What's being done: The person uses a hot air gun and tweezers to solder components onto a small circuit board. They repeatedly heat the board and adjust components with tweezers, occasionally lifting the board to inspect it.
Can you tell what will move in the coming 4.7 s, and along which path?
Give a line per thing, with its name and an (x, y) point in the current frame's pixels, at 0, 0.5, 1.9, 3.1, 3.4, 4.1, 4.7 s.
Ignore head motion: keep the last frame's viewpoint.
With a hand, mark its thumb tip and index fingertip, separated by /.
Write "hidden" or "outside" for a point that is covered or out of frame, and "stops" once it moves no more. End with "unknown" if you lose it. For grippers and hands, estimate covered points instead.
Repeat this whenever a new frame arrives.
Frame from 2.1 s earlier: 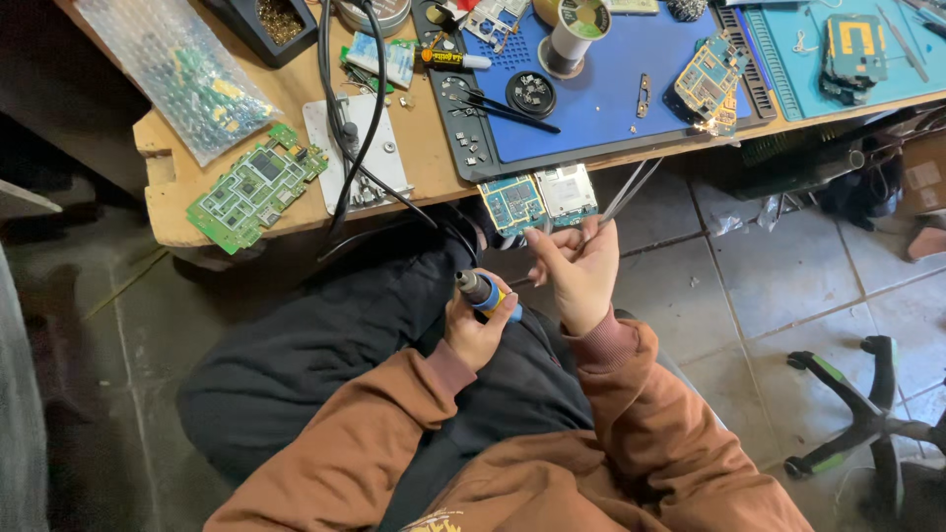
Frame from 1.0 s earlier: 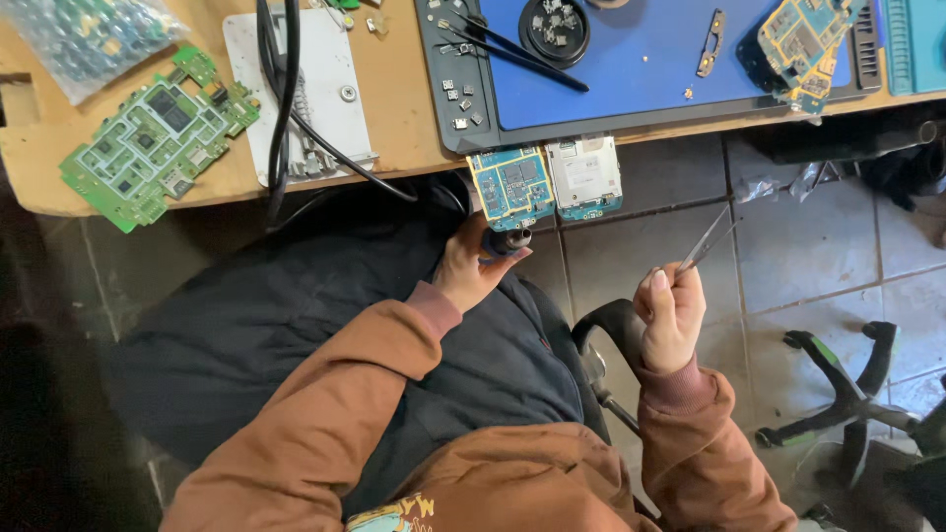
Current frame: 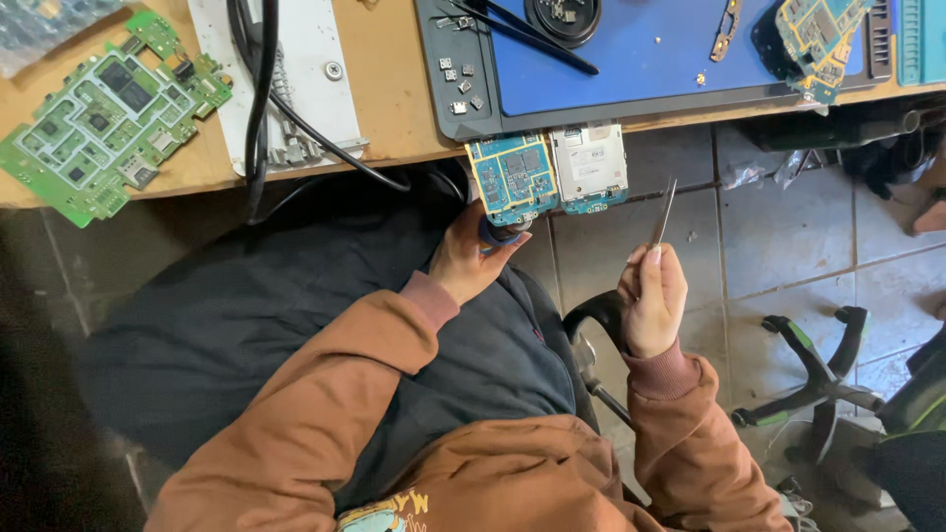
silver metal tweezers: (664, 219) (659, 216) (666, 208) hidden hidden hidden (649, 247)
right hand: (658, 252)/(630, 263) (655, 249)/(630, 257) (665, 242)/(637, 253) (537, 223)/(536, 237) (532, 219)/(535, 239) (534, 220)/(534, 237) (656, 263)/(663, 280)

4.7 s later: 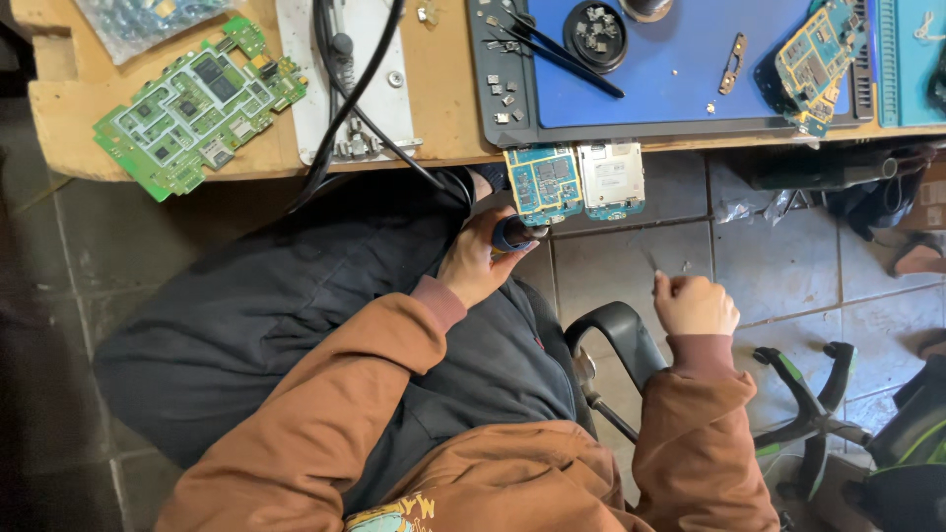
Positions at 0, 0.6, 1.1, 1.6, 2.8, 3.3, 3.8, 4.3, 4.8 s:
silver metal tweezers: (652, 265) (721, 209) (726, 225) (644, 277) (646, 266) stops
right hand: (658, 280)/(665, 297) (701, 245)/(681, 232) (713, 248)/(684, 242) (652, 293)/(629, 296) (653, 286)/(632, 287) stops

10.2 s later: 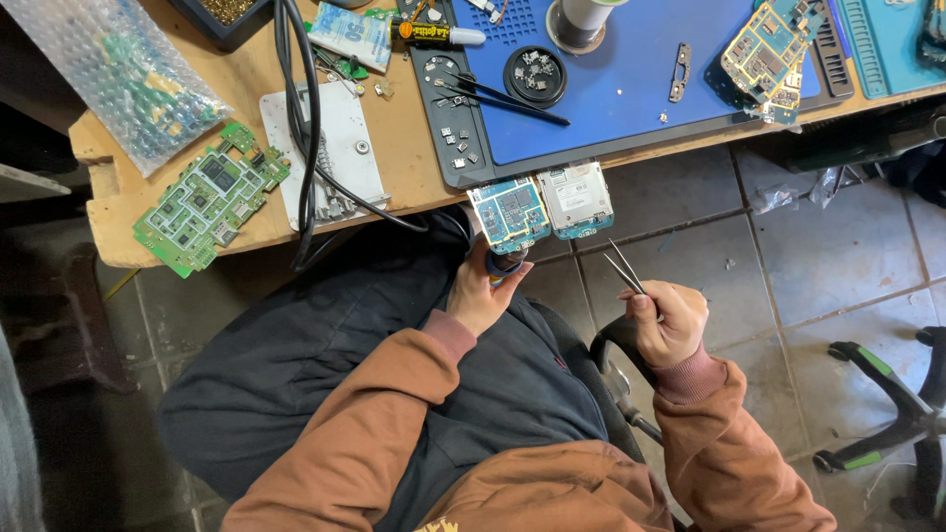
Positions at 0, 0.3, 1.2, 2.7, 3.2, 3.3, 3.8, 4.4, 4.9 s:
silver metal tweezers: (625, 272) (625, 272) (626, 273) (568, 312) (555, 302) (553, 299) (553, 297) (551, 295) (610, 280)
right hand: (640, 289)/(622, 296) (640, 291)/(623, 296) (640, 289)/(622, 295) (579, 355)/(586, 374) (568, 345)/(577, 363) (567, 342)/(576, 357) (568, 338)/(573, 354) (568, 338)/(573, 355) (635, 326)/(629, 367)

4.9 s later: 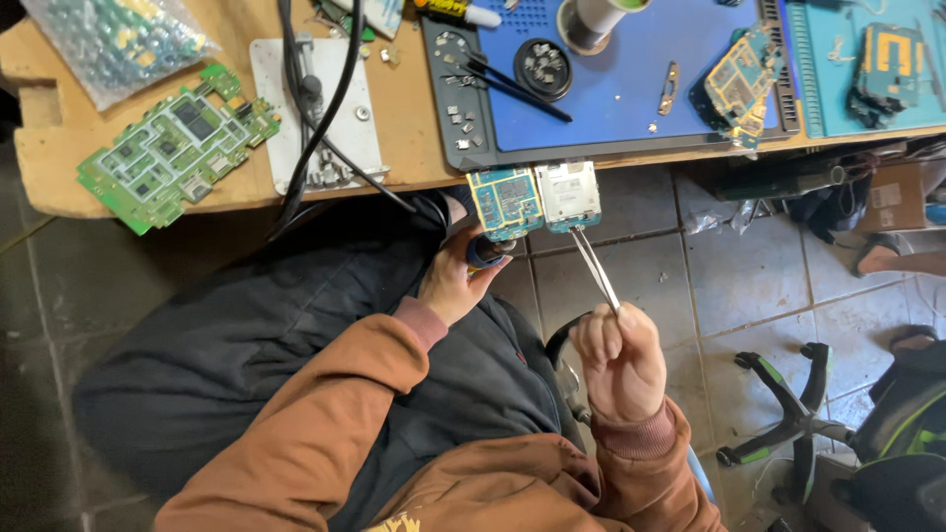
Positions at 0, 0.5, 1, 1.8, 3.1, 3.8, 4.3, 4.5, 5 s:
blue hot air gun: (488, 251) (489, 249) (486, 249) (500, 256) (515, 288) (484, 294) (489, 293) (487, 295) (482, 297)
silver metal tweezers: (597, 272) (555, 248) (506, 151) (729, 197) (598, 253) (557, 267) (540, 243) (550, 260) (547, 266)
left hand: (507, 258)/(487, 228) (508, 257)/(488, 226) (509, 254)/(490, 224) (512, 268)/(497, 244) (523, 299)/(514, 275) (507, 297)/(492, 276) stops
right hand: (618, 317)/(609, 356) (567, 285)/(568, 317) (530, 180)/(553, 214) (714, 244)/(671, 250) (621, 281)/(609, 312) (592, 296)/(579, 326) (564, 274)/(556, 306) (575, 288)/(566, 320) (571, 297)/(558, 326)

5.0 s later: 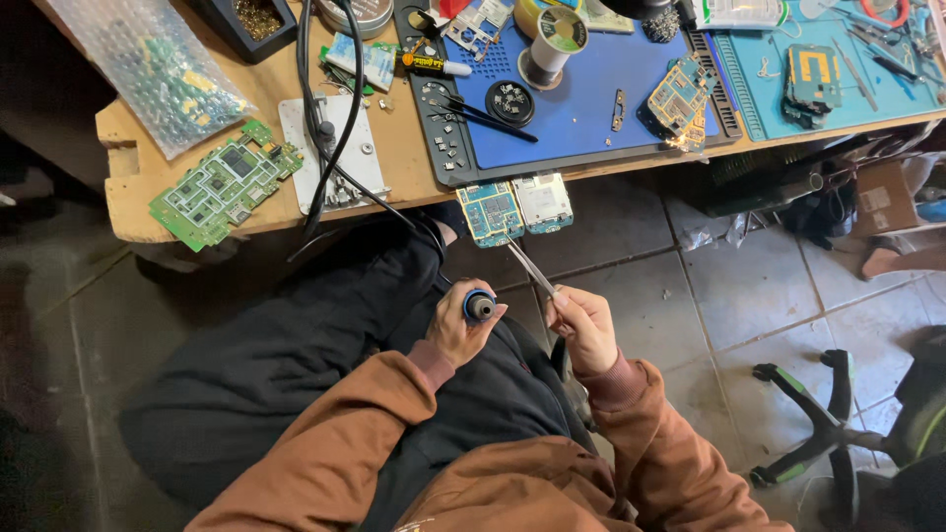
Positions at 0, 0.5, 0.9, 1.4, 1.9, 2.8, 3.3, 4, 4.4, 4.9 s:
blue hot air gun: (479, 306) (480, 306) (480, 307) (479, 307) (478, 307) (469, 304) (443, 287) (456, 293) stops
silver metal tweezers: (534, 272) (515, 253) (517, 252) (520, 269) (527, 273) (545, 310) (548, 321) (696, 234) (709, 150) (848, 171)
blue circuit board with gold outlines: (491, 213) (491, 213) (490, 213) (489, 221) (491, 220) (504, 246) (502, 260) (664, 160) (682, 89) (667, 90)
left hand: (502, 306)/(485, 292) (503, 307)/(486, 292) (503, 307)/(486, 291) (503, 307)/(486, 294) (503, 308)/(486, 293) (495, 300)/(479, 290) (475, 281)/(465, 282) (486, 288)/(472, 283) (484, 288)/(469, 280) (485, 291)/(476, 288)
right hand: (557, 297)/(549, 325) (527, 274)/(507, 297) (530, 279)/(517, 304) (536, 297)/(522, 325) (545, 302)/(529, 328) (565, 336)/(555, 366) (570, 347)/(562, 381) (707, 261)/(692, 295) (717, 172)/(701, 193) (827, 200)/(789, 200)

